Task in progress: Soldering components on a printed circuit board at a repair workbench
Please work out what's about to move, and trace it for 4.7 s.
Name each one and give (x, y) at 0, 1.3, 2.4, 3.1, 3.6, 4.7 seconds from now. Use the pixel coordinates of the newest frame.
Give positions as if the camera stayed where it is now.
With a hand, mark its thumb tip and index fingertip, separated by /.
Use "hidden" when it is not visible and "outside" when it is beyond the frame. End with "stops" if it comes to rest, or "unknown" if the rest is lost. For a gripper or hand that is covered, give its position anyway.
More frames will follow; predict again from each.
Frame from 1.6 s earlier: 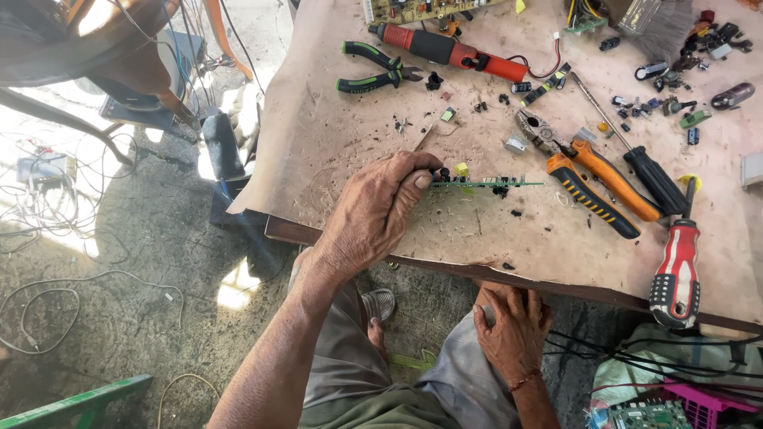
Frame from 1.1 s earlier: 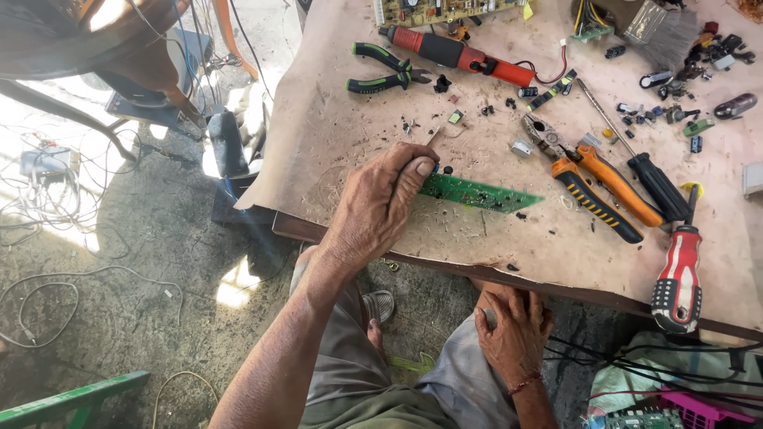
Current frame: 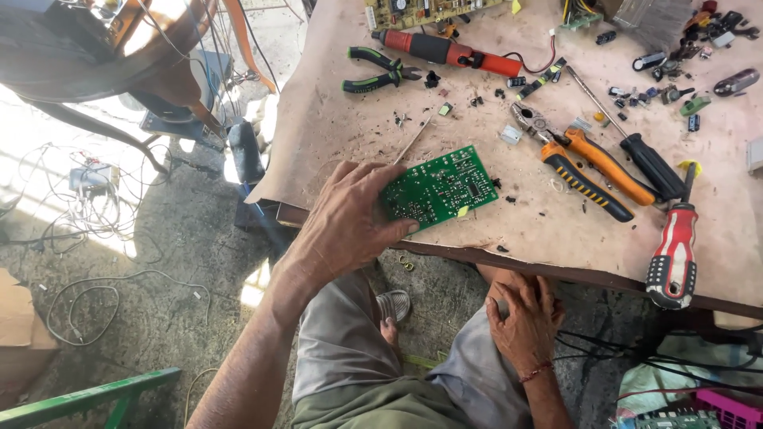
green printed circuit board: (439, 188) (464, 185) (458, 188) (453, 185) (455, 188) (447, 189)
green-handled soldering iron: hidden outside outside outside hidden (504, 299)
left hand: (423, 228)/(406, 163) (446, 187)/(484, 188) (438, 235)/(441, 138) (425, 231)/(422, 143) (427, 241)/(424, 146) (420, 237)/(417, 153)
right hand: (491, 305)/(495, 292) (490, 306)/(497, 292) (691, 422)/(674, 405) outside unknown

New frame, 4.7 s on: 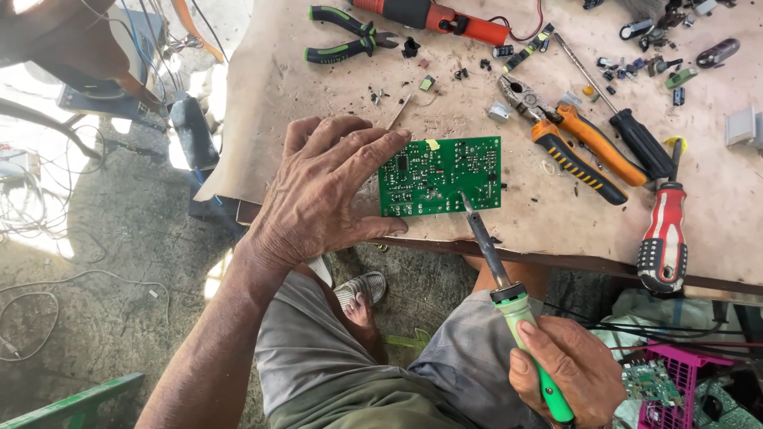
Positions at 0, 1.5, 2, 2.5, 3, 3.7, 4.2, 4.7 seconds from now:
green-handled soldering iron: (510, 300) (490, 296) (492, 295) (526, 300) (533, 304) (552, 303) (562, 317) (549, 315)
left hand: (409, 232)/(403, 135) (411, 233)/(400, 131) (412, 232)/(400, 132) (409, 232)/(395, 128) (410, 228)/(392, 135) (408, 224)/(393, 133) (399, 202)/(392, 128) (408, 230)/(400, 141)
right hand: (515, 355)/(524, 326) (495, 353)/(502, 326) (499, 351)/(504, 324) (527, 355)/(535, 329) (536, 359)/(545, 333) (556, 362)/(565, 333) (568, 374)/(576, 347) (561, 372)/(573, 342)

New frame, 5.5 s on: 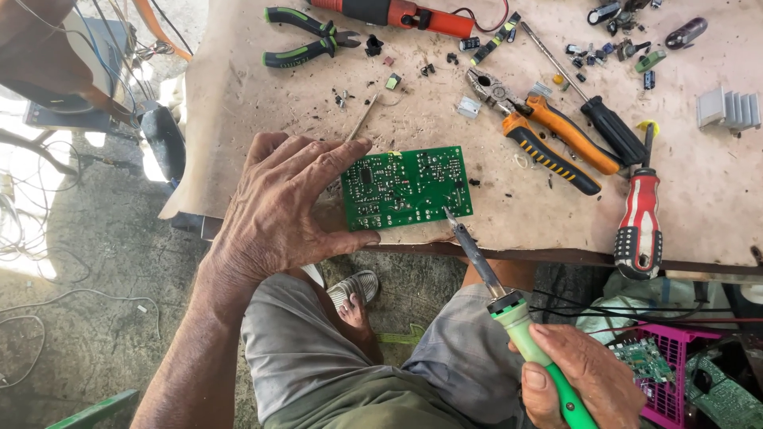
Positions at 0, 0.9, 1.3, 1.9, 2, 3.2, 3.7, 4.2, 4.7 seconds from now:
right hand: (533, 363)/(535, 327) (535, 362)/(535, 326) (535, 363)/(536, 327) (529, 366)/(533, 334) (530, 365)/(534, 332) (552, 363)/(540, 328) stops

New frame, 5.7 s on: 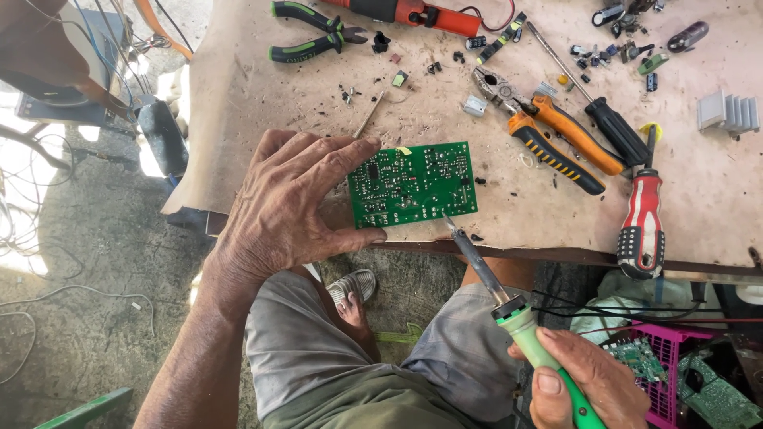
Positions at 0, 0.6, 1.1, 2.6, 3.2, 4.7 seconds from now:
green printed circuit board: (411, 185) (412, 185) (412, 185) (410, 184) (411, 185) (428, 216)
green-handled soldering iron: (511, 312) (519, 304) (505, 312) (498, 314) (504, 310) (506, 193)
left hand: (388, 239)/(374, 144) (388, 240)/(375, 145) (386, 239)/(374, 144) (386, 237)/(373, 143) (387, 238)/(372, 143) (411, 258)/(384, 206)
right hand: (549, 362)/(543, 330) (556, 359)/(549, 322) (532, 364)/(534, 329) (511, 364)/(507, 339) (521, 361)/(522, 333) (484, 241)/(497, 225)

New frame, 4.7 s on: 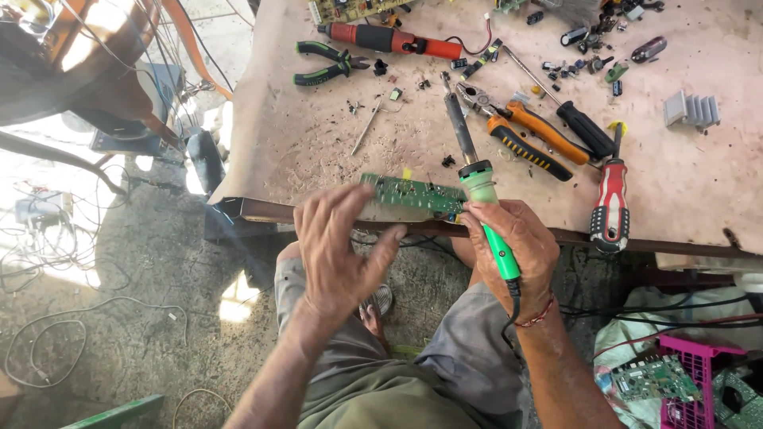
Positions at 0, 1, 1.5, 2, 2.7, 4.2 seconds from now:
green printed circuit board: (414, 195) (422, 182) (432, 179) stops
green-handled soldering iron: (476, 174) (493, 159) (504, 159) (504, 155) (500, 156) (497, 159)
thin metal pick tool: (365, 130) (371, 118) (342, 139) (347, 140) (451, 216) hidden
left hand: (399, 229)/(376, 186) (360, 135)/(356, 132) (325, 155)/(315, 154) (319, 176)/(314, 164) (421, 249)/(426, 239) (458, 210)/(463, 203)
right hand: (462, 216)/(469, 200) (480, 192)/(485, 184) (485, 191)/(493, 186) (484, 187)/(492, 183) (483, 196)/(493, 191) (481, 200)/(493, 193)

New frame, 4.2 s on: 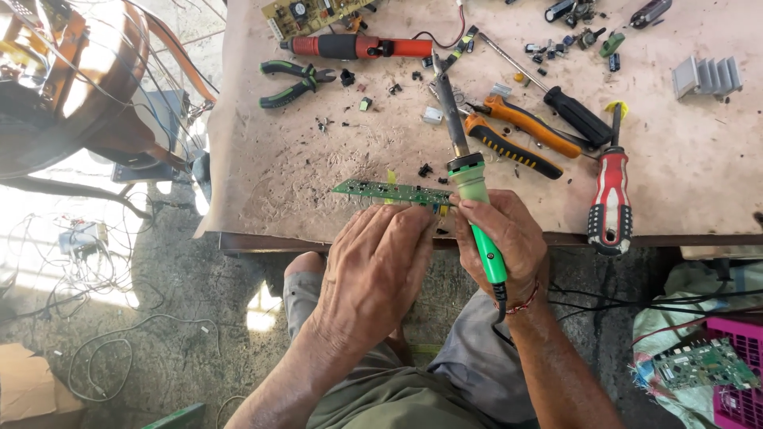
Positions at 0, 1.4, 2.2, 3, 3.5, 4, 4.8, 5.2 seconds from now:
green printed circuit board: (396, 194) (367, 222) (373, 230) (363, 225) (367, 228) stops
green-handled soldering iron: (466, 168) (429, 237) (431, 253) (420, 248) (428, 243) (441, 241) (450, 266) (461, 263)
thin metal pick tool: hidden (378, 275) (384, 283) (373, 283) (371, 278) (379, 277) (407, 284) (415, 274)
left hand: (426, 230)/(428, 224) (373, 299)/(379, 284) (387, 303)/(363, 279) (384, 303)/(367, 254) (380, 309)/(373, 219) (385, 317)/(382, 203) (404, 295)/(372, 190) (393, 271)/(368, 191)
right hand: (456, 213)/(464, 206) (426, 285)/(429, 274) (434, 295)/(434, 294) (425, 287)/(425, 288) (430, 285)/(432, 279) (444, 281)/(445, 258) (431, 306)/(453, 297) (427, 296)/(455, 296)

